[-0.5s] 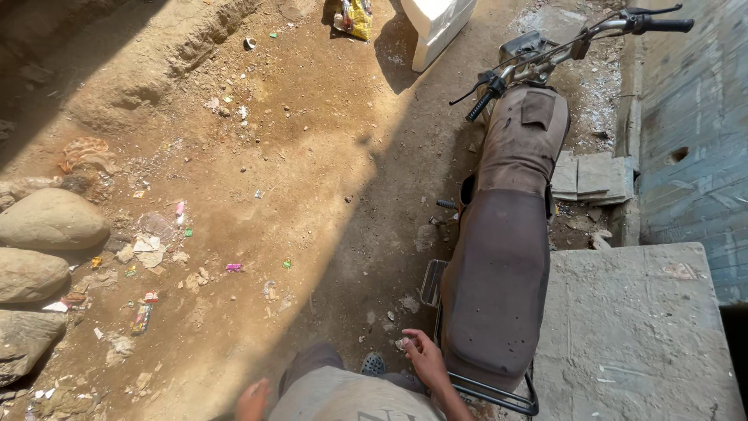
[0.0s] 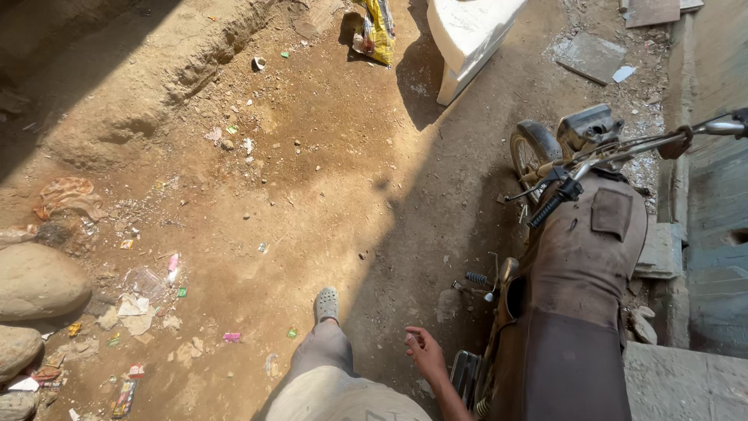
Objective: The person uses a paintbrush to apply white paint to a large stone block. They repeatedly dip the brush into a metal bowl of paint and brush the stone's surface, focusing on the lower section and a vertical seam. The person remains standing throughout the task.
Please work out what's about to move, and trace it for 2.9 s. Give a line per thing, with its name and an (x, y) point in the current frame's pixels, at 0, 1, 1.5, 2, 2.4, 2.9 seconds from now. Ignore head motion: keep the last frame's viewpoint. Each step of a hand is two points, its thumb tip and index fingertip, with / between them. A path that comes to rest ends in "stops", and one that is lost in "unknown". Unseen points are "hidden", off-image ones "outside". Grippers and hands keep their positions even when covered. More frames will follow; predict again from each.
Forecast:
left hand: (251, 371)/(261, 376) (274, 37)/(278, 48) outside outside outside outside
right hand: (407, 335)/(407, 330) (384, 36)/(384, 41) outside outside outside outside

